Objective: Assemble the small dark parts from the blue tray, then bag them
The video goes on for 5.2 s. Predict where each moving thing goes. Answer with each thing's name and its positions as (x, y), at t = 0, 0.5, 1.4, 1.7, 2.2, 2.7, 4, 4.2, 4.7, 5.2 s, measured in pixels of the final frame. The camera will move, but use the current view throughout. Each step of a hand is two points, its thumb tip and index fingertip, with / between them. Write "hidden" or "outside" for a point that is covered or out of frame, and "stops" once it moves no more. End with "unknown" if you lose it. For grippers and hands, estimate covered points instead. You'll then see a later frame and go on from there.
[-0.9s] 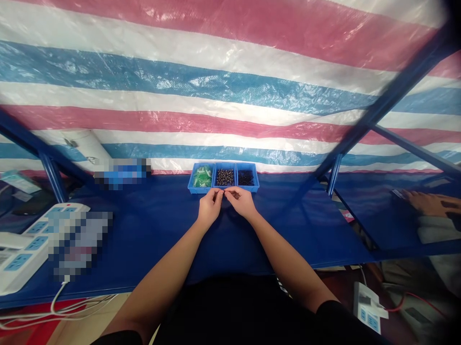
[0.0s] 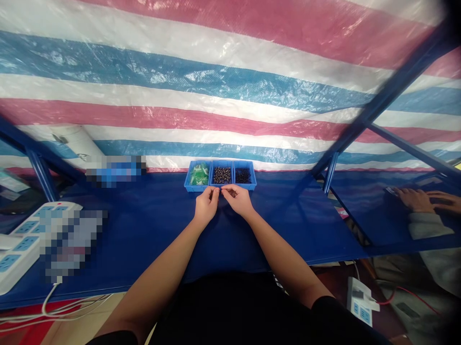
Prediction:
small dark part: (221, 189) (221, 189) (222, 188) (222, 189) (223, 187) (224, 188) (224, 188) (223, 189) (224, 189) (241, 177)
left hand: (218, 191)/(219, 194) (218, 191)/(219, 192) (220, 192)/(220, 191) (220, 192)/(220, 189) (222, 194)/(224, 185) (220, 193)/(224, 187) stops
right hand: (224, 191)/(221, 189) (224, 191)/(222, 188) (225, 191)/(221, 188) (225, 190)/(222, 189) (224, 190)/(222, 189) (227, 187)/(226, 188) (226, 190)/(225, 189) (226, 191)/(224, 189) (227, 188)/(226, 186) (245, 176)/(245, 173)

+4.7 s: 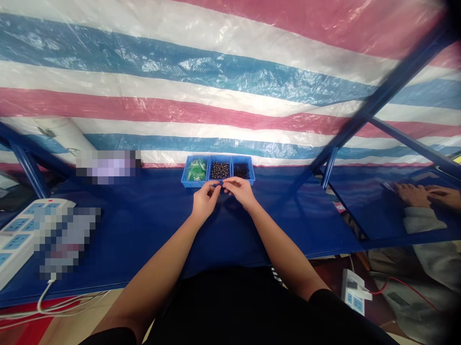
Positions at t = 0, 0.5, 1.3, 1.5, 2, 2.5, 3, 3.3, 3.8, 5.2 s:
small dark part: (222, 184) (240, 172) hidden hidden hidden hidden hidden hidden hidden hidden
small dark part: hidden hidden hidden hidden (217, 194) (221, 196) (222, 183) stops
left hand: (219, 188)/(219, 183) (216, 187)/(219, 184) (210, 185)/(212, 182) (211, 185)/(213, 182) (212, 186)/(214, 183) (213, 186)/(215, 184) (220, 190)/(220, 186) stops
right hand: (225, 184)/(223, 182) (244, 171)/(244, 168) (222, 195)/(216, 189) (222, 194)/(217, 192) (219, 197)/(217, 195) (222, 196)/(222, 196) (225, 184)/(222, 182) stops

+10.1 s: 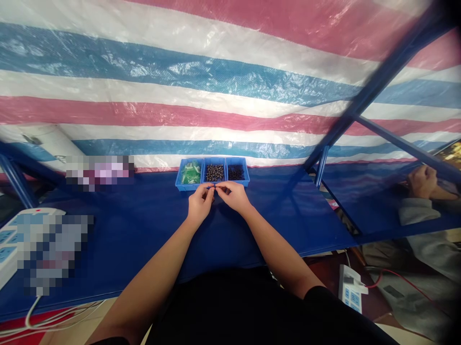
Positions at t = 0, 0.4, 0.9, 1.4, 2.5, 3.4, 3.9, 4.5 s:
small dark part: (215, 187) (216, 187) (215, 188) (215, 187) (232, 172) hidden hidden hidden
left hand: (214, 190)/(214, 186) (214, 190)/(214, 185) (214, 190)/(214, 188) (213, 190)/(213, 189) (189, 184)/(194, 185) (210, 190)/(208, 188) (217, 192)/(216, 188) (213, 190)/(215, 190)
right hand: (219, 190)/(215, 187) (219, 190)/(215, 187) (218, 190)/(215, 187) (218, 190)/(215, 187) (232, 176)/(231, 173) (219, 194)/(218, 193) (219, 188)/(221, 188) (216, 189)/(216, 187)

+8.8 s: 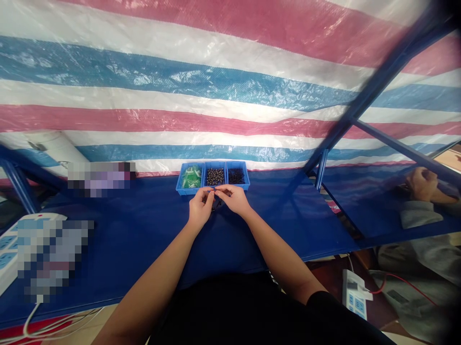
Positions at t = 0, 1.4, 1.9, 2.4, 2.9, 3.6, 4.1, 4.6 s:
left hand: (214, 194)/(213, 191) (214, 193)/(214, 192) (214, 194)/(214, 191) (214, 193)/(213, 191) (213, 193)/(213, 191) (212, 193)/(213, 193) (214, 194)/(214, 192) (206, 182)/(211, 183)

